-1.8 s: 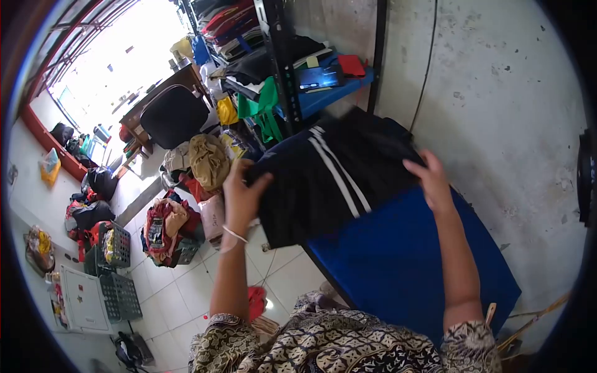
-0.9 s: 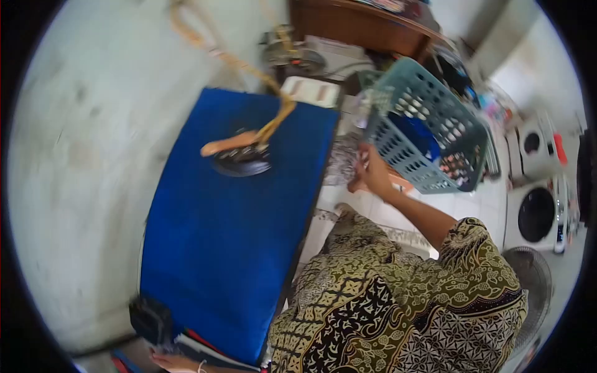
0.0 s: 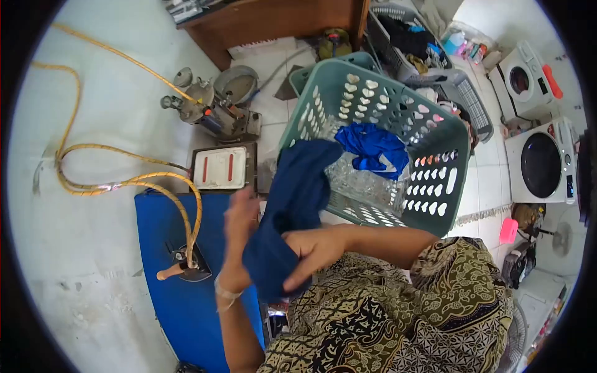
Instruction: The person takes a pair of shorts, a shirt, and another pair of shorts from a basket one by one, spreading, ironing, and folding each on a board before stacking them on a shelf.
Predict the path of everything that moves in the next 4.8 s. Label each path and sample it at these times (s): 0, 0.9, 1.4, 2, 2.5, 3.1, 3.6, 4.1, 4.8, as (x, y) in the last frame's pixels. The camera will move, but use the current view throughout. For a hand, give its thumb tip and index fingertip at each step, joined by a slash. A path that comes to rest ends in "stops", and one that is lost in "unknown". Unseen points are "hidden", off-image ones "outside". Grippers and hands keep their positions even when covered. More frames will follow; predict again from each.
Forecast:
navy blue T-shirt: (289, 214) outside (179, 369) (203, 320) outside outside outside outside outside
steam iron with wooden handle: (187, 264) hidden hidden (151, 273) (157, 287) stops
left hand: (278, 233)/(258, 197) outside outside (246, 331)/(242, 332) outside outside outside outside unknown

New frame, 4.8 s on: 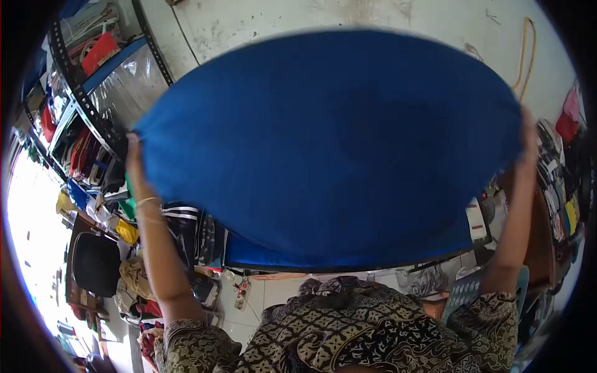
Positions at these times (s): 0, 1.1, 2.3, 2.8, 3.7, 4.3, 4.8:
navy blue T-shirt: (336, 145) (307, 256) (316, 269) (349, 251) (351, 224) (316, 235) (339, 232)
steam iron with wooden handle: (417, 164) (417, 164) (417, 164) (417, 164) (414, 159) (313, 195) (386, 207)
left hand: (142, 147)/(150, 142) (327, 224)/(329, 221) (215, 247)/(217, 240) (285, 222)/(283, 218) (319, 205)/(312, 193) (254, 224)/(249, 223) (259, 214)/(255, 210)
right hand: (524, 123)/(518, 111) (364, 291)/(357, 290) (430, 281)/(449, 266) (421, 221)/(426, 222) (416, 151)/(421, 159) (318, 192)/(325, 190) (394, 201)/(398, 199)

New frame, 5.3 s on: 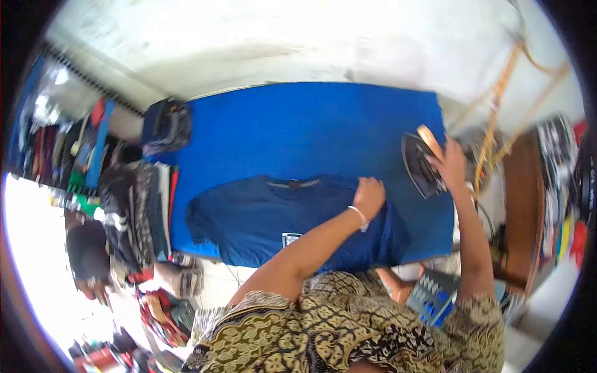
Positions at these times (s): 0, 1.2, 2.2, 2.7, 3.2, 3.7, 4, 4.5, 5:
navy blue T-shirt: (294, 219) (245, 153) (284, 182) (212, 296) (214, 92) (272, 172) (294, 183) (298, 176) (292, 162)
left hand: (377, 196)/(378, 187) (133, 186)/(133, 183) (209, 229)/(201, 233) (79, 231)/(88, 223) (61, 94)/(68, 81) (162, 207)/(161, 196) (200, 236)/(196, 227) (212, 118)/(206, 116) (222, 158)/(210, 147)
right hand: (432, 158)/(445, 140) (443, 182)/(432, 155) (396, 234)/(406, 237) (561, 236)/(563, 211) (539, 66)/(527, 41) (444, 203)/(445, 193) (408, 243)/(405, 239) (380, 105)/(382, 99) (364, 203)/(377, 181)

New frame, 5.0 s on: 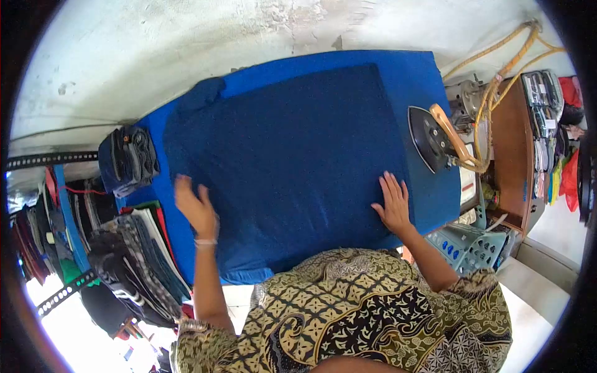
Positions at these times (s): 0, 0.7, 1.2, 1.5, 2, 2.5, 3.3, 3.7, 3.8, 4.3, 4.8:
navy blue T-shirt: (289, 168) (284, 188) (286, 175) (289, 175) (283, 178) (246, 199) (275, 176) (262, 187) (263, 183) (257, 190) (257, 195)
steam iron with wooden handle: (436, 137) (405, 184) (300, 271) (412, 189) (434, 153) stops
left hand: (206, 188)/(188, 180) (268, 283)/(270, 280) (203, 229)/(198, 230) (191, 230)/(190, 235) (240, 278)/(240, 284) (153, 243)/(165, 234) (202, 256)/(198, 259) (216, 230)/(197, 221) (221, 223)/(202, 214) (198, 217)/(194, 209) (216, 245)/(206, 230)
right hand: (376, 195)/(387, 171) (414, 190)/(418, 181) (314, 282)/(313, 263) (420, 189)/(423, 186) (408, 208)/(420, 195) (421, 166)/(418, 162) (413, 201)/(401, 186) (267, 178)/(269, 167) (241, 172)/(245, 163) (253, 235)/(250, 224) (257, 246)/(248, 243)

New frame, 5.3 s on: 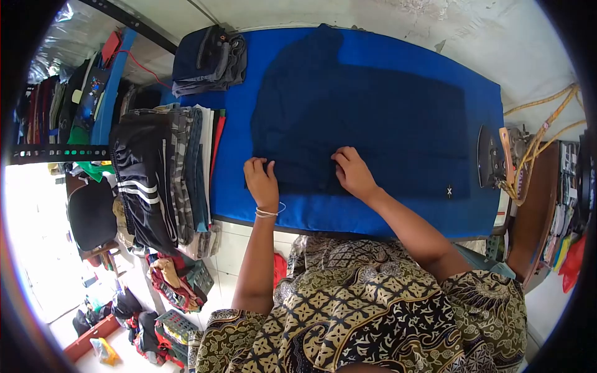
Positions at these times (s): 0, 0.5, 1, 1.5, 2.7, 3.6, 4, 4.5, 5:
navy blue T-shirt: (354, 131) (357, 129) (358, 128) (362, 128) (353, 137) (350, 126) (336, 142) (336, 139) (371, 129)
steam iron with wooden handle: (493, 157) (493, 157) (493, 157) (493, 157) (493, 157) (494, 144) (309, 105) (317, 118) (482, 163)
left hand: (271, 162)/(266, 160) (257, 158)/(253, 161) (270, 150)/(263, 144) (269, 131)/(266, 127) (278, 191)/(265, 172) (252, 108)/(242, 115) (245, 175)/(239, 187) (248, 183)/(239, 182) (324, 122)/(315, 102)
right hand: (341, 167)/(335, 157) (339, 165)/(335, 160) (337, 166)/(331, 163) (340, 151)/(337, 160) (281, 147)/(278, 120) (506, 134)/(504, 143) (304, 88)/(325, 88) (313, 107)/(337, 106) (492, 149)/(491, 164)

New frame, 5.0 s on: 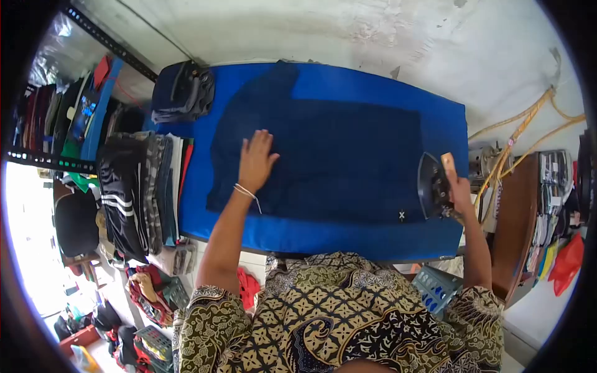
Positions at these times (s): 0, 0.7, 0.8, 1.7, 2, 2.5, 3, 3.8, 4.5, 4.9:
navy blue T-shirt: (317, 159) (311, 150) (308, 155) (295, 187) (290, 186) (304, 188) (333, 185) (269, 184) (253, 179) (249, 180)
steam iron with wooden handle: (437, 186) (453, 156) stops
left hand: (273, 153)/(266, 134) (221, 112)/(217, 105) (214, 120)/(208, 112) (213, 160)/(218, 145) (227, 161)/(237, 163) (245, 183)/(236, 162) (324, 154)/(323, 148) (280, 159)/(316, 152) (216, 156)/(210, 144) (231, 194)/(224, 171)
right hand: (447, 171)/(448, 186) (431, 131)/(430, 122) (441, 147)/(441, 139) (277, 233)/(272, 229) (266, 172)/(274, 169) (261, 184)/(262, 164) (423, 166)/(422, 157) (324, 192)/(329, 173) (307, 149)/(311, 138) (283, 185)/(298, 156)

